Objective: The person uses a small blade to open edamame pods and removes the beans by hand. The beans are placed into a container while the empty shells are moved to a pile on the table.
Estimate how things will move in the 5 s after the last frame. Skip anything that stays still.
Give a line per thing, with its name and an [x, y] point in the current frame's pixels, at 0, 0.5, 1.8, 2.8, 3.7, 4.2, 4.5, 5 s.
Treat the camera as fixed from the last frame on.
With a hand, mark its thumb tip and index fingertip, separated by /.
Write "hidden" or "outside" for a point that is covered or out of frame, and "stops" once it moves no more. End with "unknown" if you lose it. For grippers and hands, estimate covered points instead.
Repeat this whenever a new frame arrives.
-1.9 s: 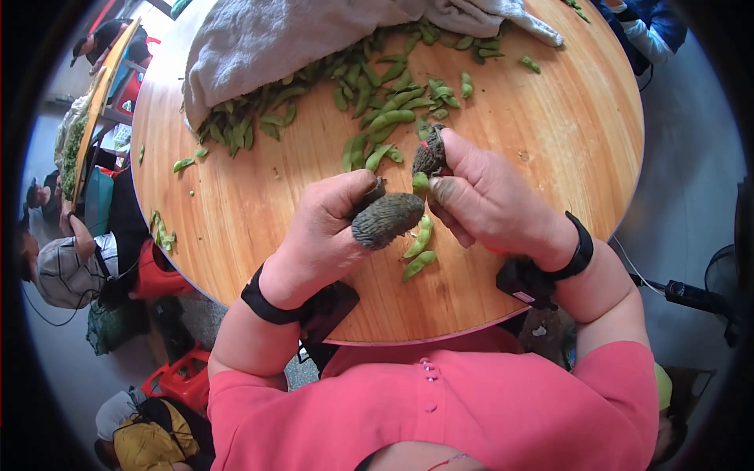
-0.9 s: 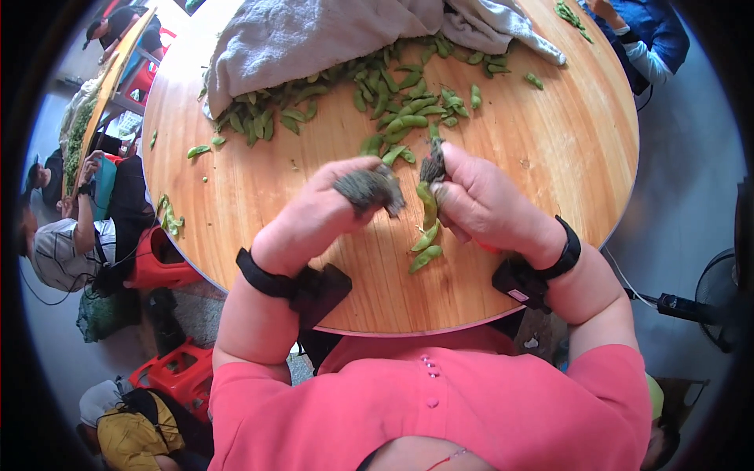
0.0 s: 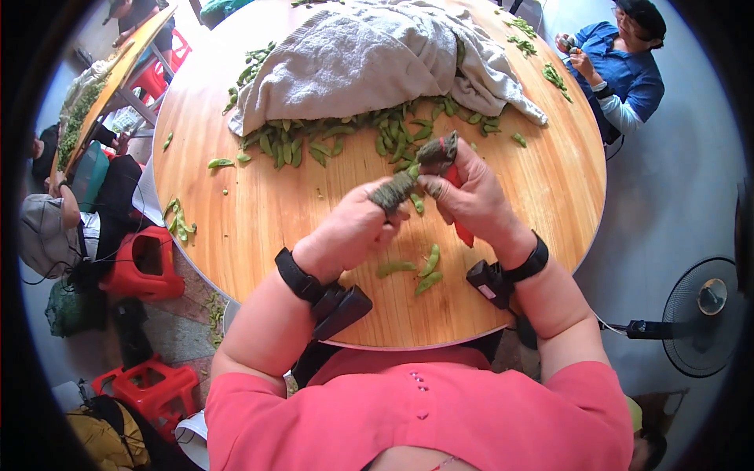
small red-handled knife: [459, 212] [473, 239] hidden hidden hidden [476, 253] [474, 248] [467, 249]
green edamame pod: [412, 174] [413, 187] [424, 218] [383, 238] stops
green edamame pod: hidden hidden hidden [412, 201] [421, 196] [423, 205] [429, 211] [422, 200]
left hand: [393, 183]/[404, 188] [416, 205]/[424, 207] [426, 229]/[425, 228] [379, 182]/[392, 185] [407, 215]/[414, 214] [410, 222]/[404, 221] stops
right hand: [426, 184]/[425, 164] [443, 193]/[434, 190] [432, 223]/[438, 215] [425, 199]/[427, 184] [446, 192]/[444, 178] [441, 209]/[432, 207] [442, 207]/[434, 212] [436, 202]/[431, 201]

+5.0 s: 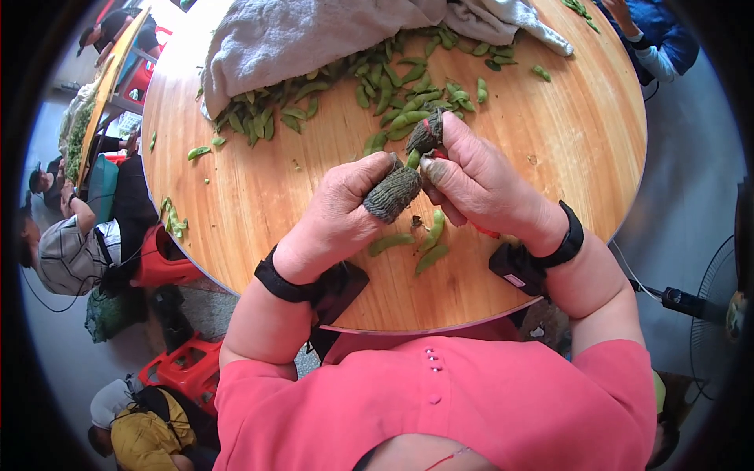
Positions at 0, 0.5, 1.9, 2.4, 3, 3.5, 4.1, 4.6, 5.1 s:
small red-handled knife: [474, 221] [489, 228] hidden [475, 209] [488, 232] hidden hidden [477, 238] [480, 215]
green edamame pod: [413, 160] [421, 186] [388, 154] [406, 155] [412, 176] [414, 191] [412, 189] [411, 188] [423, 171]
left hand: [409, 189]/[403, 188] [408, 204]/[413, 203] [363, 146]/[380, 161] [398, 180]/[409, 175] [401, 193]/[413, 186] [408, 197]/[421, 191] [413, 221]/[419, 204] [406, 190]/[423, 188] [404, 191]/[419, 185]
right hand: [429, 162]/[424, 161] [436, 179]/[421, 187] [412, 162]/[411, 134] [440, 154]/[428, 151] [427, 177]/[424, 175] [427, 183]/[431, 180] [426, 195]/[430, 192] [425, 173]/[425, 190] [434, 152]/[433, 173]

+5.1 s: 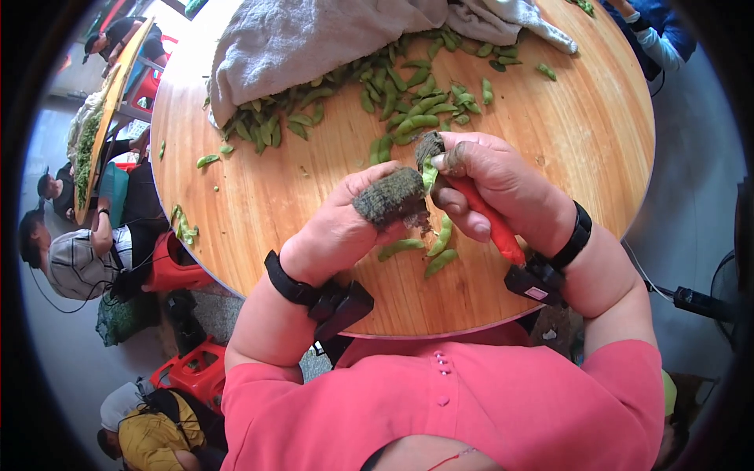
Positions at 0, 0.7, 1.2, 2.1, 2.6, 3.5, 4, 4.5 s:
small red-handled knife: [488, 219] [496, 214] [490, 234] [476, 244] [479, 214] [481, 160] [487, 180] [480, 198]
green edamame pod: [429, 175] [426, 169] [417, 176] [400, 186] [408, 223] stops
green edamame pod: hidden hidden hidden hidden hidden [380, 169] [398, 146] [406, 152]
left hand: [411, 196]/[427, 190] [404, 189]/[414, 176] [420, 209]/[415, 199] [410, 205]/[420, 199] [301, 121]/[317, 114] [381, 152]/[405, 155] [404, 175]/[411, 173] [411, 180]/[407, 181]
right hand: [439, 156]/[440, 178] [436, 156]/[443, 172] [430, 176]/[443, 174] [429, 176]/[423, 188] [424, 201]/[420, 183] [431, 126]/[427, 98] [456, 123]/[440, 127] [443, 153]/[430, 159]

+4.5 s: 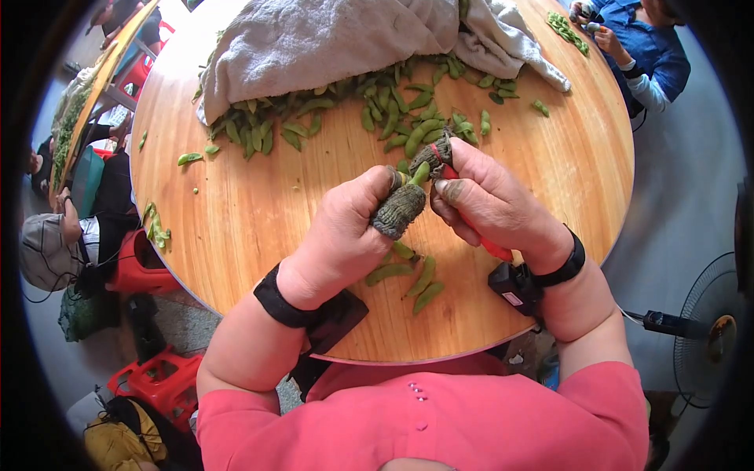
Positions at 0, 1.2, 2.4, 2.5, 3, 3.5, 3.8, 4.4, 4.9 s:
small red-handled knife: [477, 227] [449, 191] hidden hidden [475, 157] [470, 195] [466, 220] [446, 195] [465, 230]
green edamame pod: [419, 175] [427, 203] [429, 202] [418, 256] [418, 256] [418, 256] hidden hidden hidden
green edamame pod: hidden hidden hidden hidden [415, 142] [392, 160] [408, 183] [411, 191] [409, 189]
left hand: [407, 203]/[403, 204] [407, 220]/[422, 212] [339, 164]/[360, 161] [326, 148]/[351, 146] [376, 191]/[394, 190] [388, 194]/[399, 196] [405, 217]/[409, 216] [404, 225]/[403, 217] [403, 224]/[398, 217]
right hand: [445, 179]/[431, 184] [430, 205]/[431, 199] [433, 190]/[439, 189] [418, 211]/[430, 196] [446, 161]/[457, 134] [451, 167]/[447, 168] [441, 193]/[436, 192] [437, 205]/[431, 200] [434, 193]/[418, 192]

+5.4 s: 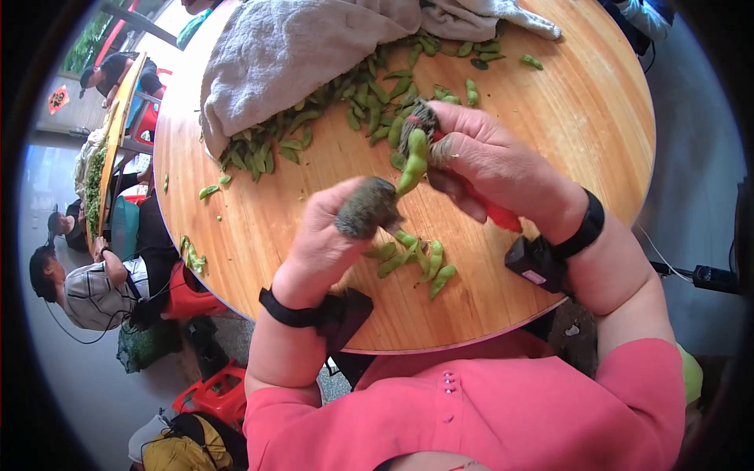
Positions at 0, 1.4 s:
small red-handled knife: [485, 203] [469, 205]
green edamame pod: [413, 162] [411, 198]
left hand: [385, 224]/[393, 209] [409, 209]/[420, 199]
right hand: [424, 156]/[420, 165] [420, 188]/[421, 178]

